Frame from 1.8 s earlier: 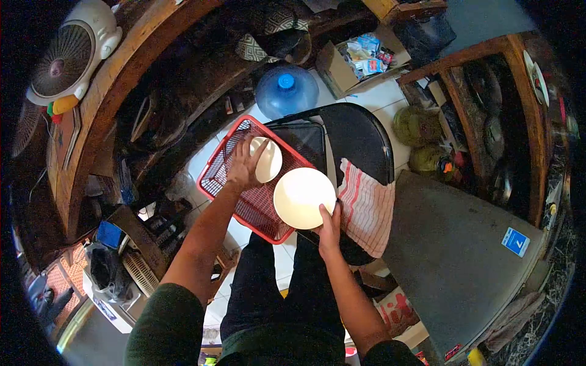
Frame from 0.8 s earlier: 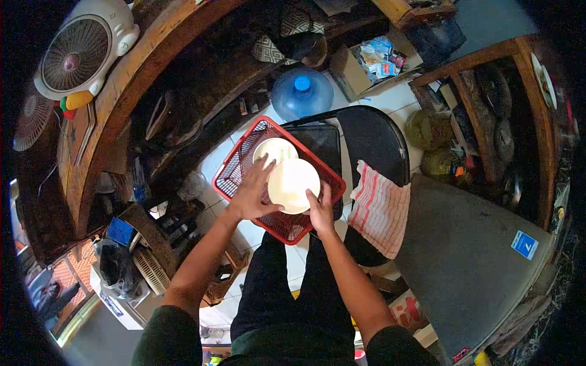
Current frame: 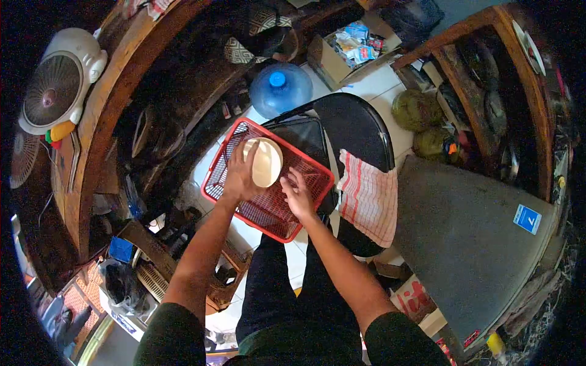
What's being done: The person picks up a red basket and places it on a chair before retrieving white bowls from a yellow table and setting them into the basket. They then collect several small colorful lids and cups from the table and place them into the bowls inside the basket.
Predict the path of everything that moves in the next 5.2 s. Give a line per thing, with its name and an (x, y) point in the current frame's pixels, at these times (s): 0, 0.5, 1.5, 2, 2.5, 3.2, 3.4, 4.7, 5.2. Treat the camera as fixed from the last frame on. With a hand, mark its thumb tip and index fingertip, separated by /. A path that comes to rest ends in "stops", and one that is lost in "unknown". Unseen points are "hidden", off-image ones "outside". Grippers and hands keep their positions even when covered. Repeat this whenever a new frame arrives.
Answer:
left hand: (263, 186)/(257, 141) (264, 183)/(262, 139) (254, 168)/(238, 148) (255, 162)/(238, 153) (245, 156)/(237, 153) (197, 187)/(183, 168) (135, 244)/(119, 210) outside (62, 252)/(60, 235)
right hand: (281, 178)/(291, 166) (285, 182)/(291, 173) (275, 174)/(287, 162) (274, 175)/(287, 160) (271, 172)/(281, 153) (289, 174)/(297, 149) (267, 247)/(273, 175) outside outside

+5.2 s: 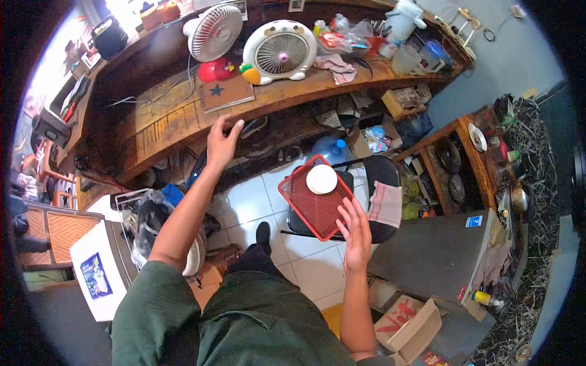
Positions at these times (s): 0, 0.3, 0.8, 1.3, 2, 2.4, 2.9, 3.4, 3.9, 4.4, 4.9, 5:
left hand: (241, 123)/(234, 116) (225, 75)/(212, 74) (231, 69)/(204, 64) (228, 74)/(216, 68) (235, 82)/(220, 68) (286, 130)/(281, 108) (374, 203)/(381, 182) (420, 322)/(431, 317) (424, 338)/(430, 338) (415, 340)/(415, 341) (388, 365)/(389, 365) (384, 365)/(385, 364)
right hand: (359, 219)/(354, 200) (319, 164)/(319, 151) (338, 169)/(340, 165) (339, 164)/(339, 161) (346, 168)/(346, 164) (354, 169)/(355, 163) (419, 274)/(419, 261) outside/(394, 360) outside/(388, 364) outside outside outside/(358, 364)

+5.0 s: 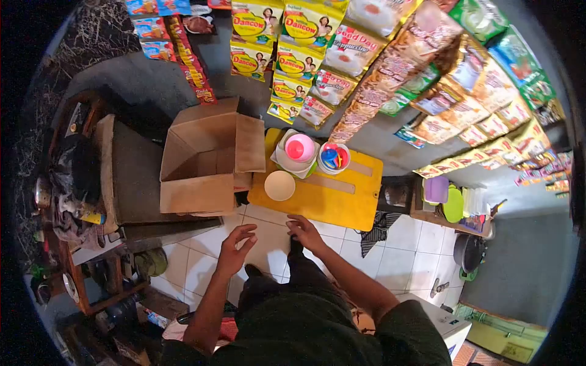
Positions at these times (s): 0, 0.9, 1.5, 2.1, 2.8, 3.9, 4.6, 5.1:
white bowl: (279, 186) (279, 186) (279, 186) (279, 187) (274, 200) (243, 291) outside (218, 362)
small red lid: (295, 149) (295, 149) (295, 149) (295, 149) (295, 152) (244, 265) (223, 350) (202, 341)
left hand: (256, 239)/(254, 228) (262, 228)/(257, 223) (282, 201)/(273, 193) (275, 198)/(271, 196) (262, 208)/(262, 205) (238, 304)/(223, 296) outside (220, 359)/outside
right hand: (289, 224)/(289, 218) (297, 195)/(307, 186) (301, 203)/(307, 200) (313, 177)/(316, 169) (297, 149)/(295, 141) (240, 262)/(238, 262) (220, 351)/(221, 350) (197, 340)/(199, 340)

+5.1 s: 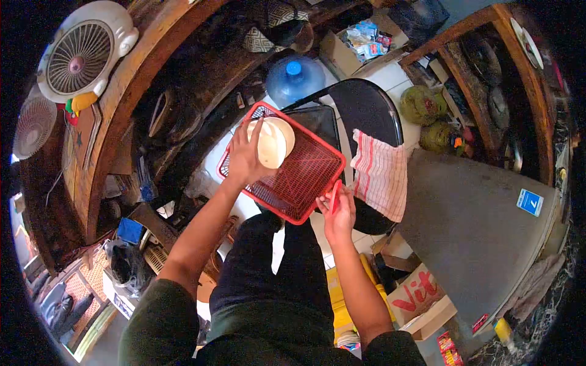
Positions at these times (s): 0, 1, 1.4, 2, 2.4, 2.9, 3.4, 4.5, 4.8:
small red lid: (334, 197) (320, 185) (287, 167) (268, 143) (275, 140) stops
left hand: (275, 168)/(262, 118) (282, 161)/(275, 113) (268, 152)/(270, 145) (264, 144)/(265, 141) (271, 142)/(270, 140) (253, 181)/(250, 168) (133, 258)/(111, 232) outside outside
right hand: (343, 189)/(339, 185) (329, 180)/(327, 177) (297, 171)/(301, 166) (289, 161)/(295, 149) (301, 170)/(305, 161) (310, 187)/(311, 177) (284, 256)/(288, 221) outside outside

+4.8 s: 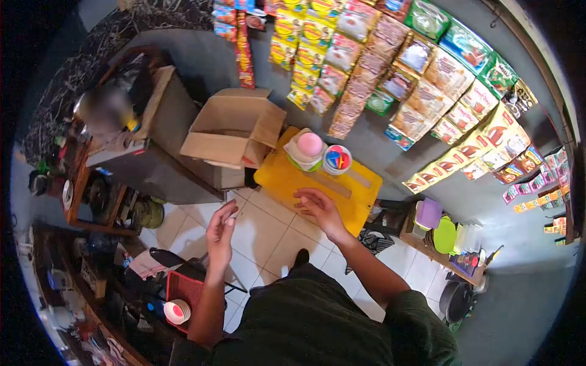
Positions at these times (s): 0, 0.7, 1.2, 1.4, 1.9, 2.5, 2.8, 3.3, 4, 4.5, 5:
small blue lid: (333, 157) (333, 157) (333, 157) (333, 157) (334, 157) (316, 154) (308, 170) (256, 187) (187, 291) (185, 280) (166, 269)
small yellow lid: (341, 162) (341, 162) (341, 162) (341, 162) (339, 162) (345, 159) (337, 170) (286, 171) (200, 271) (204, 233) (187, 211)
left hand: (231, 218)/(231, 205) (286, 172)/(288, 166) (312, 166)/(310, 163) (326, 166)/(323, 158) (336, 162)/(333, 153) (317, 161)/(316, 153) (305, 170)/(303, 167) (248, 188)/(247, 186) (187, 306)/(179, 303) (176, 286)/(171, 286) (149, 285)/(154, 260)
right hand: (305, 199)/(299, 193) (330, 189)/(328, 188) (332, 180)/(336, 177) (335, 171)/(340, 166) (334, 170)/(336, 167) (341, 165)/(345, 158) (340, 171)/(344, 166) (285, 169)/(280, 165) (198, 285)/(185, 271) (199, 244)/(193, 238) (180, 212)/(176, 214)

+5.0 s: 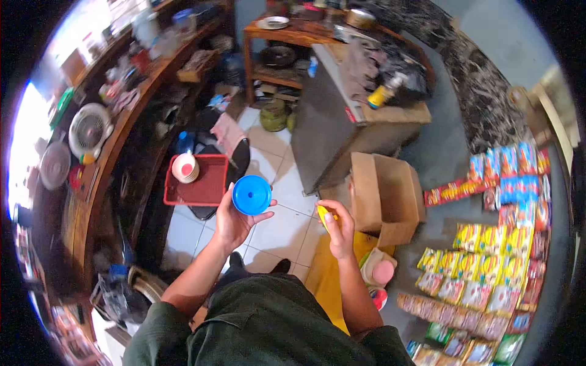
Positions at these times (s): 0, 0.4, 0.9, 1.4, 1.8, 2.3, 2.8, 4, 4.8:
small blue lid: (251, 195) (164, 201) (119, 177) (139, 139) (161, 154) (184, 159) (183, 163) (182, 171) hidden
small yellow lid: (325, 215) (226, 183) (165, 153) (171, 122) (183, 133) (196, 147) (196, 144) (183, 167) (178, 161)
left hand: (229, 182)/(260, 181) (146, 200)/(172, 184) (106, 177)/(128, 168) (128, 141)/(148, 137) (158, 155)/(162, 157) (189, 159)/(182, 157) (188, 166)/(181, 161) (179, 175)/(178, 173) (177, 172)/(176, 170)
right hand: (326, 214)/(320, 205) (228, 177)/(221, 175) (169, 148)/(165, 152) (170, 117)/(168, 126) (180, 129)/(180, 134) (193, 145)/(195, 148) (193, 146)/(196, 145) (189, 170)/(181, 166) (183, 162)/(181, 159)

